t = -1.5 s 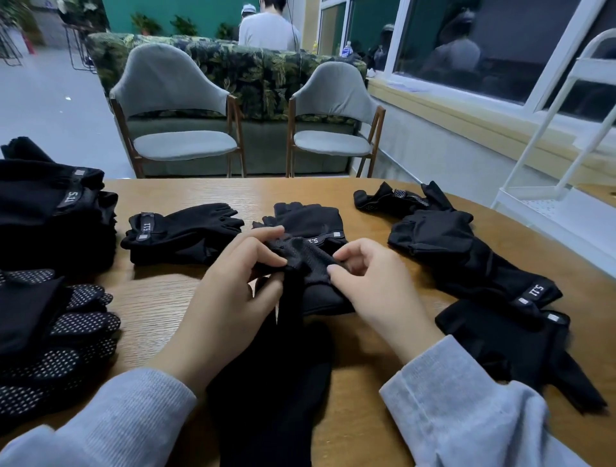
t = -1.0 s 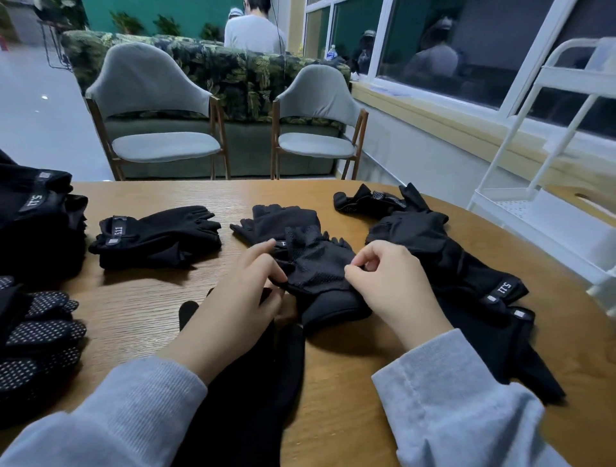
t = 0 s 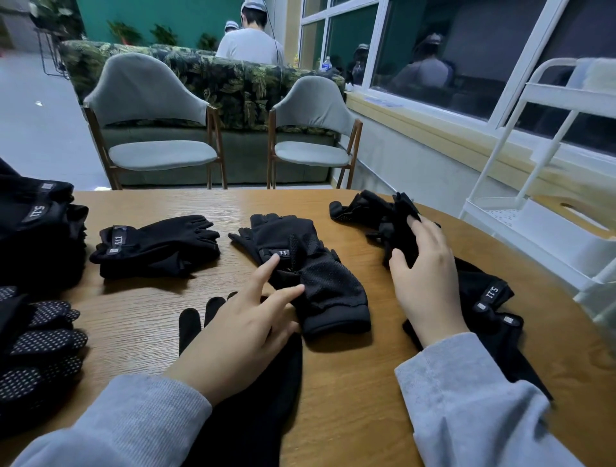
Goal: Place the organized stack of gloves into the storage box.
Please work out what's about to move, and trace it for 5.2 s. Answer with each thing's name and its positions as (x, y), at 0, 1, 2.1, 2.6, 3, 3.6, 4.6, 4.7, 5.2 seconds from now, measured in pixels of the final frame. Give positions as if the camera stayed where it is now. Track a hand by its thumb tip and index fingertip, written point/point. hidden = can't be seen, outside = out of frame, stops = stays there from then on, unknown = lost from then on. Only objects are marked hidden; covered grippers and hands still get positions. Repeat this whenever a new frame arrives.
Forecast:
black fingerless glove: (399, 233) (368, 230) (329, 217) (286, 239) (271, 231) stops
black fingerless glove: hidden hidden hidden (369, 249) (343, 239) (360, 212) (331, 292) (330, 282) (313, 263)
left hand: (297, 324)/(308, 286) (289, 318)/(303, 290) (320, 336)/(326, 322) (318, 334)/(323, 313) (318, 331)/(322, 313) (315, 332)/(320, 320) (302, 299)/(321, 290) (300, 299)/(320, 291) (298, 316)/(296, 244)
right hand: (400, 247)/(410, 213) (390, 243)/(393, 198) (325, 218)/(327, 175) (297, 248)/(307, 215) (341, 236)/(342, 213) (357, 228)/(362, 196) (348, 244)/(348, 226) (354, 241)/(355, 225) (351, 280)/(332, 254)

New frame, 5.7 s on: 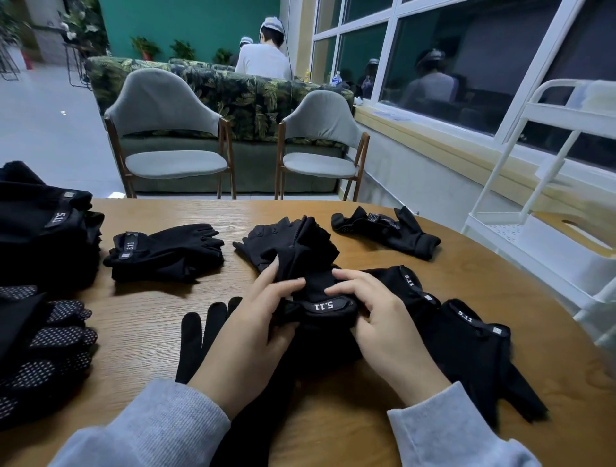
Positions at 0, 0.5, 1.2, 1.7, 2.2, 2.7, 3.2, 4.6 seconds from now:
black fingerless glove: (327, 350) (327, 350) (303, 339) (307, 337) (278, 322) (264, 324) (242, 292) (168, 232)
black fingerless glove: (313, 274) (316, 293) (307, 284) (311, 290) (290, 285) (281, 299) (259, 262) (181, 217)
left hand: (289, 320)/(317, 287) (323, 382)/(315, 340) (296, 319)/(302, 312) (284, 338)/(298, 307) (258, 317)/(273, 280) (259, 323)/(273, 278) (221, 295)/(213, 242) (122, 199)/(135, 196)
right hand: (350, 309)/(322, 289) (357, 316)/(323, 299) (320, 335)/(316, 285) (327, 333)/(338, 322) (313, 307)/(324, 273) (289, 322)/(289, 294) (296, 311)/(326, 251) (221, 239)/(198, 235)

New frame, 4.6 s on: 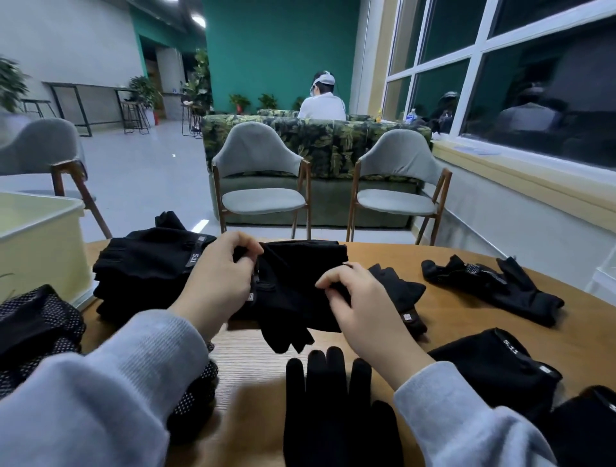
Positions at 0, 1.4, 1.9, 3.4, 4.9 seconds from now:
black fingerless glove: (296, 287) (274, 291) (273, 296) (273, 287) (273, 287)
black fingerless glove: (300, 270) (276, 298) (273, 307) (272, 300) (272, 300)
black fingerless glove: (496, 371) (496, 371) (496, 371) (496, 371) (420, 347)
left hand: (250, 249)/(262, 248) (256, 265)/(242, 282) (263, 311)/(256, 279) (353, 364)/(358, 319) (403, 390)/(424, 346)
right hand: (329, 290)/(311, 286) (294, 284)/(295, 280) (293, 305)/(285, 279) (416, 375)/(410, 322) (425, 329)/(427, 309)

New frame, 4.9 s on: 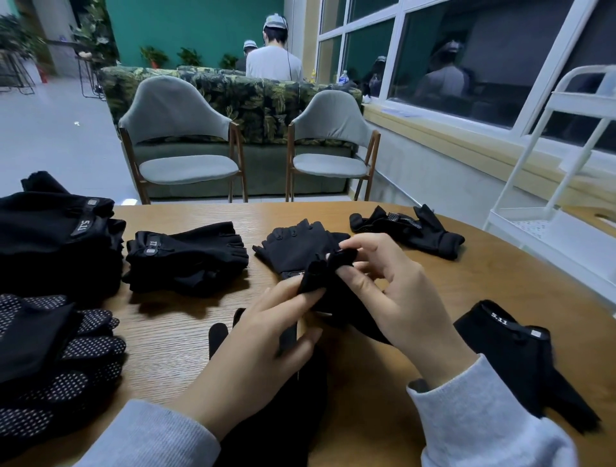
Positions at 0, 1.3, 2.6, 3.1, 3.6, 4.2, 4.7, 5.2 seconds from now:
black fingerless glove: (300, 246) (300, 246) (305, 253) (313, 250) (280, 267) (269, 302) (264, 328) (264, 309)
black fingerless glove: (342, 289) (272, 330) (276, 330) (274, 332) (270, 339) (270, 339) (269, 390) (272, 356)
left hand: (320, 328)/(337, 283) (252, 345)/(242, 290) (261, 361)/(282, 329) (273, 365)/(279, 326) (251, 328)/(234, 257) (259, 376)/(265, 331) (253, 435)/(267, 369) (255, 357)/(259, 349)
right hand: (337, 266)/(338, 246) (294, 315)/(292, 290) (337, 280)/(324, 253) (332, 262)/(336, 256) (298, 290)/(302, 280) (297, 335)/(290, 323) (315, 349)/(288, 353) (309, 357)/(273, 323)

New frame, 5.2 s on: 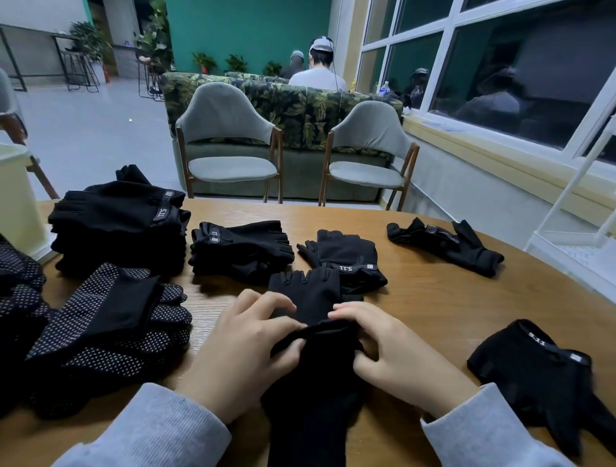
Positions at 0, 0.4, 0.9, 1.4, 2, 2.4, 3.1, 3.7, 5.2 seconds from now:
black fingerless glove: (310, 300) (316, 295) (320, 295) (322, 290) (329, 229) (271, 207) (251, 232) (252, 246) (250, 244)
black fingerless glove: (318, 342) (318, 323) (320, 317) (322, 305) (326, 244) (268, 200) (251, 224) (252, 238) (251, 237)
left hand: (305, 340)/(305, 335) (305, 330)/(312, 303) (284, 328)/(305, 299) (304, 313)/(317, 262) (272, 232)/(292, 240) (233, 188)/(254, 179) (229, 211)/(239, 195) (252, 263)/(240, 235) (320, 327)/(325, 284)
right hand: (349, 348)/(320, 313) (352, 324)/(335, 300) (360, 320)/(342, 282) (349, 303)/(336, 277) (369, 228)/(346, 214) (298, 214)/(293, 187) (271, 230)/(272, 208) (276, 249)/(273, 234) (349, 301)/(371, 264)

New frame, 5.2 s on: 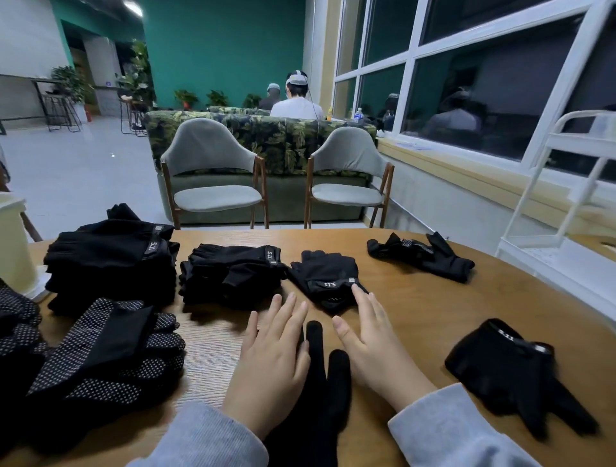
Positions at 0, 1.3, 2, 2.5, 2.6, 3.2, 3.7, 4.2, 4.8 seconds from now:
black fingerless glove: (508, 371) (532, 375) (484, 350) (473, 337) (441, 327) (434, 318) (395, 334) (385, 346) (383, 340)
left hand: (307, 341)/(309, 300) (331, 375)/(341, 324) (340, 385)/(351, 368) (339, 382)/(353, 367) (345, 376)/(360, 364) (367, 344)/(391, 314) (352, 342)/(359, 306) (346, 347)/(366, 330) (355, 358)/(358, 353)
right hand: (332, 314)/(350, 279) (468, 364)/(457, 338) (420, 352)/(438, 326) (436, 336)/(429, 322) (427, 333)/(416, 321) (432, 309)/(443, 297) (402, 331)/(392, 325) (383, 336)/(386, 353) (353, 294)/(338, 279)

